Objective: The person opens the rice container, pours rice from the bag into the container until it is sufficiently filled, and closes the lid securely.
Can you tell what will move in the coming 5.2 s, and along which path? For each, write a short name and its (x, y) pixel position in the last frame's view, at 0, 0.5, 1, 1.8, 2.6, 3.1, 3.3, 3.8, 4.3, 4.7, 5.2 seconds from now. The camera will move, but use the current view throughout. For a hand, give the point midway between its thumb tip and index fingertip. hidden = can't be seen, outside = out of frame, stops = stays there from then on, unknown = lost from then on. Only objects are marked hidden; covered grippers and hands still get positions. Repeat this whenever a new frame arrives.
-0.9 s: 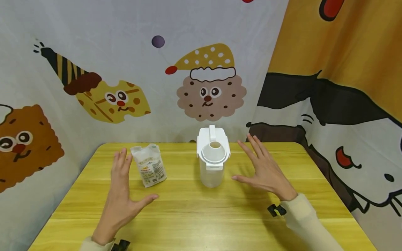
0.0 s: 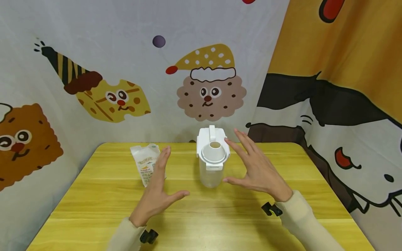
left hand: (180, 172) (189, 168) (195, 165) (206, 164) stops

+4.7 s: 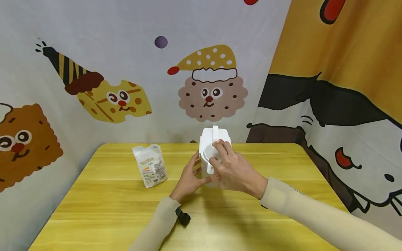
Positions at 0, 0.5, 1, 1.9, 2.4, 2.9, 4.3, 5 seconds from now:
left hand: (208, 164) (209, 164) (207, 161) (208, 161) (208, 162) (209, 164) (202, 153) (203, 156)
right hand: (218, 165) (216, 159) (217, 152) (219, 151) (221, 153) (223, 153) (220, 155) (225, 155)

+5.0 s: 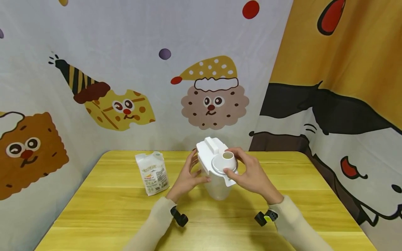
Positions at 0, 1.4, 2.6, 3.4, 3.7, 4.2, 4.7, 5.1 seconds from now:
left hand: (204, 163) (204, 163) (207, 168) (209, 174) (207, 173) (203, 166) stops
right hand: (226, 162) (229, 162) (236, 161) (238, 161) stops

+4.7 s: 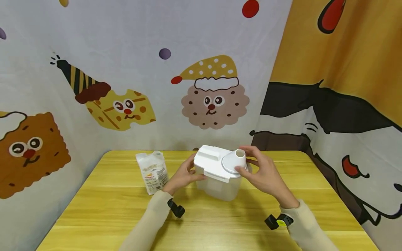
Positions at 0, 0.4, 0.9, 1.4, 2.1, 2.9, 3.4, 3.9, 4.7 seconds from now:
left hand: (207, 164) (207, 165) (208, 167) (210, 170) (211, 174) stops
right hand: (239, 160) (240, 158) (241, 157) (243, 154) (243, 153) (241, 158) (234, 168) (230, 178) (225, 182)

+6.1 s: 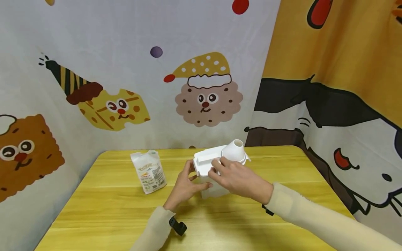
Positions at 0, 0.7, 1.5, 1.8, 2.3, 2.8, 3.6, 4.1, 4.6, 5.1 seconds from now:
right hand: (220, 173) (219, 174) (221, 178) (221, 178) (220, 177) (221, 163) (240, 146) (239, 147) (237, 145) (233, 142)

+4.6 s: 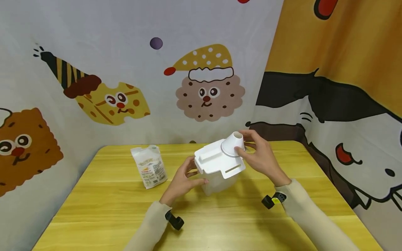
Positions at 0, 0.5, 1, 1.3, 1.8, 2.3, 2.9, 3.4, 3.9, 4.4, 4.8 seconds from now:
left hand: (206, 169) (208, 172) (210, 174) (207, 171) (207, 168) (210, 170) (212, 173) (211, 172) (212, 170) (214, 172) (215, 173)
right hand: (239, 141) (235, 137) (234, 136) (235, 136) (233, 139) (233, 139) (230, 138) (229, 139) (229, 139) (226, 140) (224, 140)

